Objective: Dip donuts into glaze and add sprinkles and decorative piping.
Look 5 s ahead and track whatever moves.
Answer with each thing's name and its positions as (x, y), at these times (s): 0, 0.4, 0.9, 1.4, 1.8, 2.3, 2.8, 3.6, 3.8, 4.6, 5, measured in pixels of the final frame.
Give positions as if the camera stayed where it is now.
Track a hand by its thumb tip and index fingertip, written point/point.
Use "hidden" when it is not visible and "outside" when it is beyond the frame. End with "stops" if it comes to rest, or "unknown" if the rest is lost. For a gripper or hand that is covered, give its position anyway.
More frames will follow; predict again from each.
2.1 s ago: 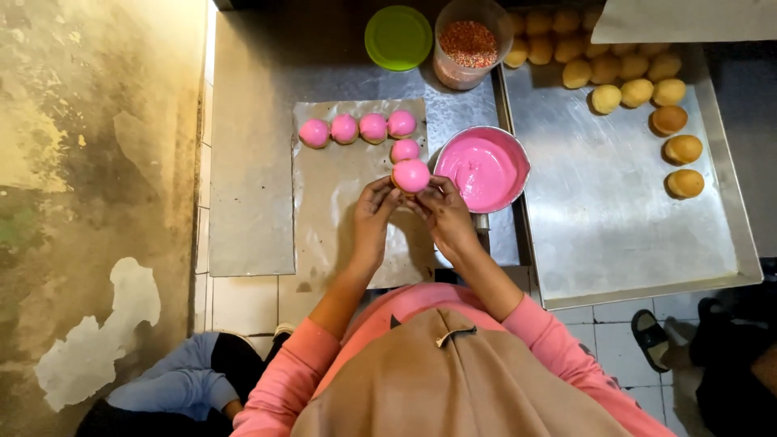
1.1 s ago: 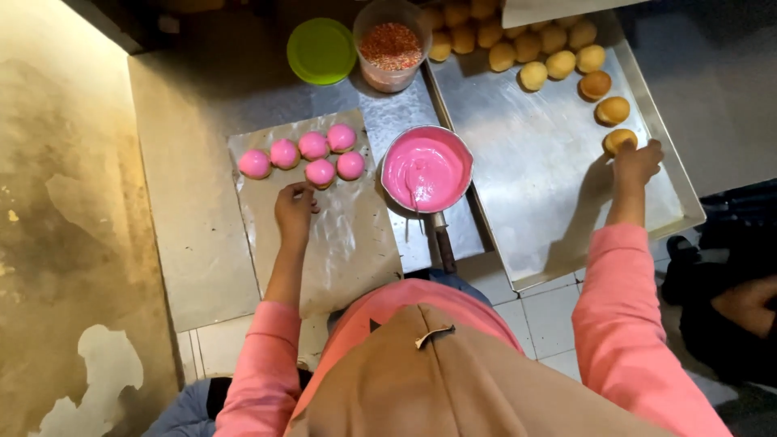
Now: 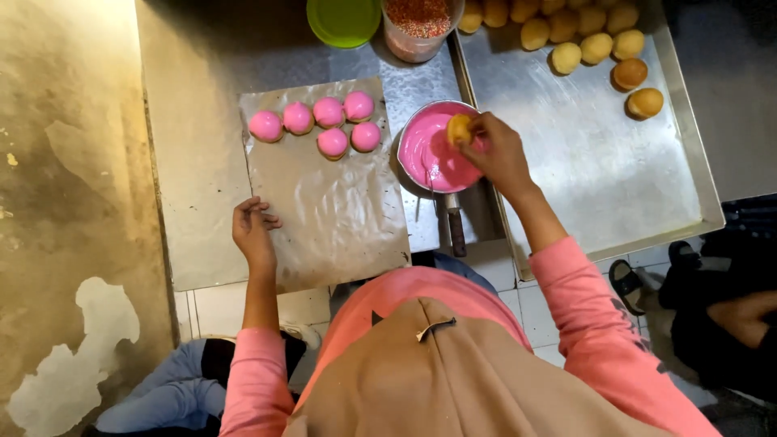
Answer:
small round donut: (460, 130) (441, 144) (478, 131) (401, 159) (312, 161) (307, 151) stops
small round donut: (645, 103) (645, 103) (645, 103) (645, 103) (645, 103) (645, 103) (639, 108) (528, 104) (456, 140) (482, 132) (425, 154)
left hand: (255, 210)/(257, 200) (257, 211)/(260, 201) (302, 186)/(304, 172) (388, 172)/(396, 165) (304, 174)/(308, 163) (293, 164)/(282, 164) (277, 187)/(253, 182) (274, 214)/(252, 196) (279, 214)/(263, 194) (361, 188)/(355, 173) (413, 173)/(419, 163)
right hand: (461, 143)/(472, 127) (446, 151)/(451, 144) (490, 143)/(490, 132) (416, 171)/(413, 158) (387, 183)/(382, 173) (500, 140)/(497, 135) (645, 111)/(666, 115) (533, 112)/(544, 93) (453, 155)/(461, 132) (497, 142)/(491, 133) (439, 165)/(438, 149)

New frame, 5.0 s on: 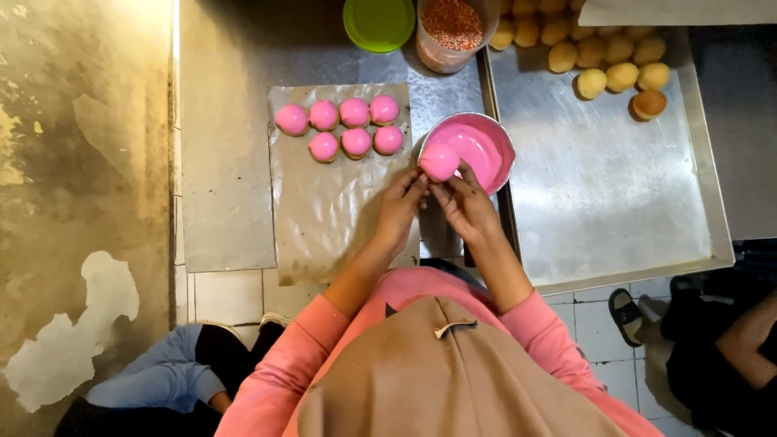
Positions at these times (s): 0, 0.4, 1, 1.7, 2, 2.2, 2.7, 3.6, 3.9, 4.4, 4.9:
small round donut: (439, 161) (371, 176) (293, 149) stops
small round donut: (622, 76) (622, 76) (622, 76) (617, 76) (608, 77) (583, 100) (555, 154) (463, 155) (468, 155) (493, 142) (460, 153)
small round donut: (591, 83) (591, 83) (591, 83) (588, 82) (586, 85) (564, 108) (526, 150) stops
left hand: (425, 179)/(432, 170) (356, 189)/(361, 182) (285, 155)/(291, 156) (263, 181)/(227, 173) (235, 217)/(201, 212) (228, 229)/(195, 221) (227, 226)/(194, 213) (227, 227)/(199, 212) (227, 226)/(200, 211) (228, 224)/(203, 209) (275, 207)/(265, 193)
right hand: (451, 174)/(451, 158) (389, 192)/(386, 176) (468, 170)/(468, 161) (594, 83)/(633, 65) (571, 99)/(623, 62) (559, 126)/(589, 88) (558, 158)/(574, 138) (464, 169)/(463, 142) (467, 167)/(471, 145) (509, 152)/(502, 135) (474, 164)/(465, 143)

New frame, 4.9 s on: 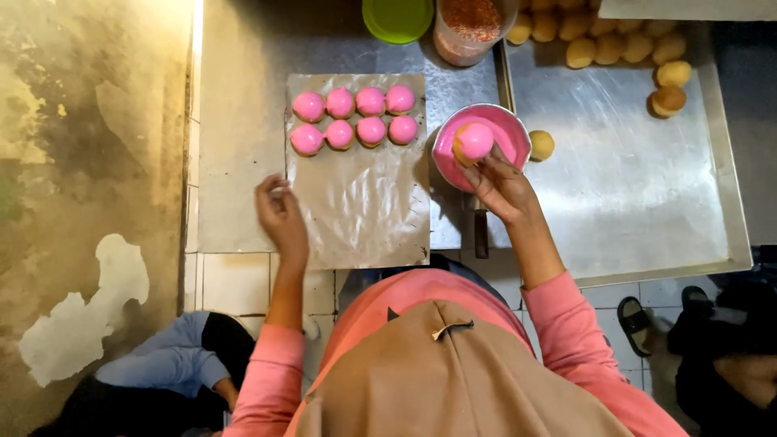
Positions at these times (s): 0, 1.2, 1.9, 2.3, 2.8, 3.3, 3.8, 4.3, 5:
small round donut: (474, 142) (308, 166) stops
small round donut: (540, 144) (540, 144) (537, 143) (539, 141) (475, 155) (500, 133) (520, 128) (363, 166) (345, 169)
left hand: (287, 191)/(278, 177) (298, 175)/(288, 169) (258, 196)/(234, 186) (248, 200)/(227, 192) (247, 201)/(228, 193) (250, 201)/(230, 191) (251, 202)/(231, 191) (256, 204)/(237, 192) (251, 196)/(242, 176)
right hand: (487, 154)/(479, 133) (556, 138)/(560, 126) (540, 144)/(545, 142) (547, 138)/(548, 137) (472, 166)/(477, 142) (502, 138)/(507, 124) (526, 142)/(518, 129) (378, 171)/(375, 158) (436, 91)/(434, 83)

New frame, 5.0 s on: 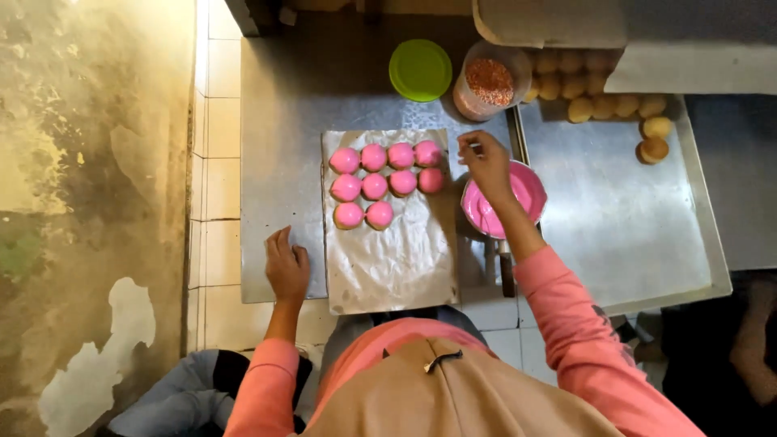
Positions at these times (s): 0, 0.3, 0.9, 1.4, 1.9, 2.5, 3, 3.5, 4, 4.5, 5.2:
right hand: (461, 147)/(459, 139) (477, 87)/(476, 72) (490, 81)/(485, 73) (492, 75)/(485, 73) (451, 153)/(444, 147) (437, 137)/(431, 137) (415, 146)/(410, 142) (390, 139)/(383, 142) (378, 147)/(375, 142) (349, 150)/(345, 147) (348, 156)/(346, 155)

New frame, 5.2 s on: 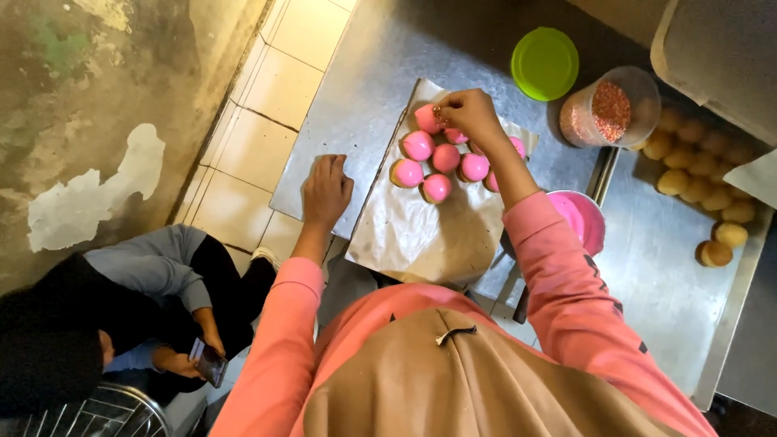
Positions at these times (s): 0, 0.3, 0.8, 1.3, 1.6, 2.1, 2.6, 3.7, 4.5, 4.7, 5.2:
right hand: (440, 113)/(437, 110) (433, 135)/(428, 126) (427, 139)/(427, 134) (417, 167)/(411, 162) (415, 166)/(418, 165) (454, 156)/(451, 155) (461, 158)/(464, 155) (512, 158)/(520, 150) (512, 179)/(512, 164) (523, 153)/(530, 150) (597, 120)/(599, 105)

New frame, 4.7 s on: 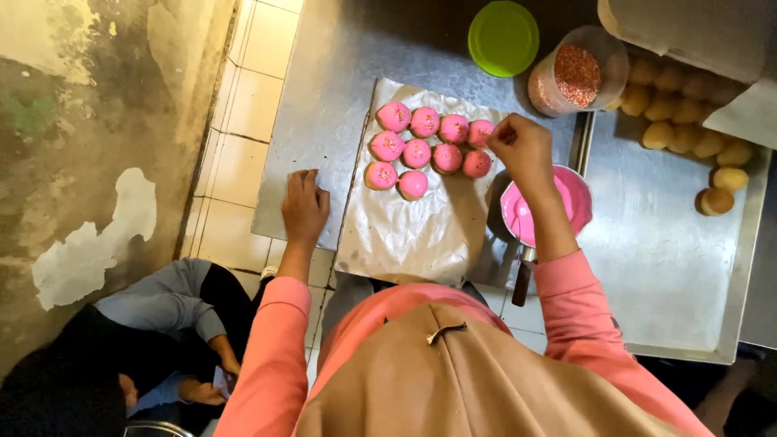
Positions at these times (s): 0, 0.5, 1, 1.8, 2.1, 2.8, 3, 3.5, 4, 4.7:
round green-lidded container: (504, 38) (504, 38) (504, 38) (504, 38) (504, 38) (504, 38) (504, 38) (504, 38) (504, 38) (504, 16)
left hand: (319, 190)/(315, 172) (317, 191)/(313, 173) (317, 189)/(313, 172) (318, 188)/(314, 172) (318, 188)/(315, 172) (318, 188)/(315, 172) (317, 188)/(314, 172) (317, 186)/(315, 171) (465, 61)/(471, 43) (480, 71)/(490, 60)
right hand: (492, 138)/(498, 134) (571, 87)/(570, 72) (584, 75)/(576, 73) (424, 177)/(421, 171) (419, 181)/(418, 175) (593, 63)/(594, 58) (585, 65)/(584, 57) (579, 61)/(588, 50) (556, 98)/(567, 70) (569, 118)/(587, 108)

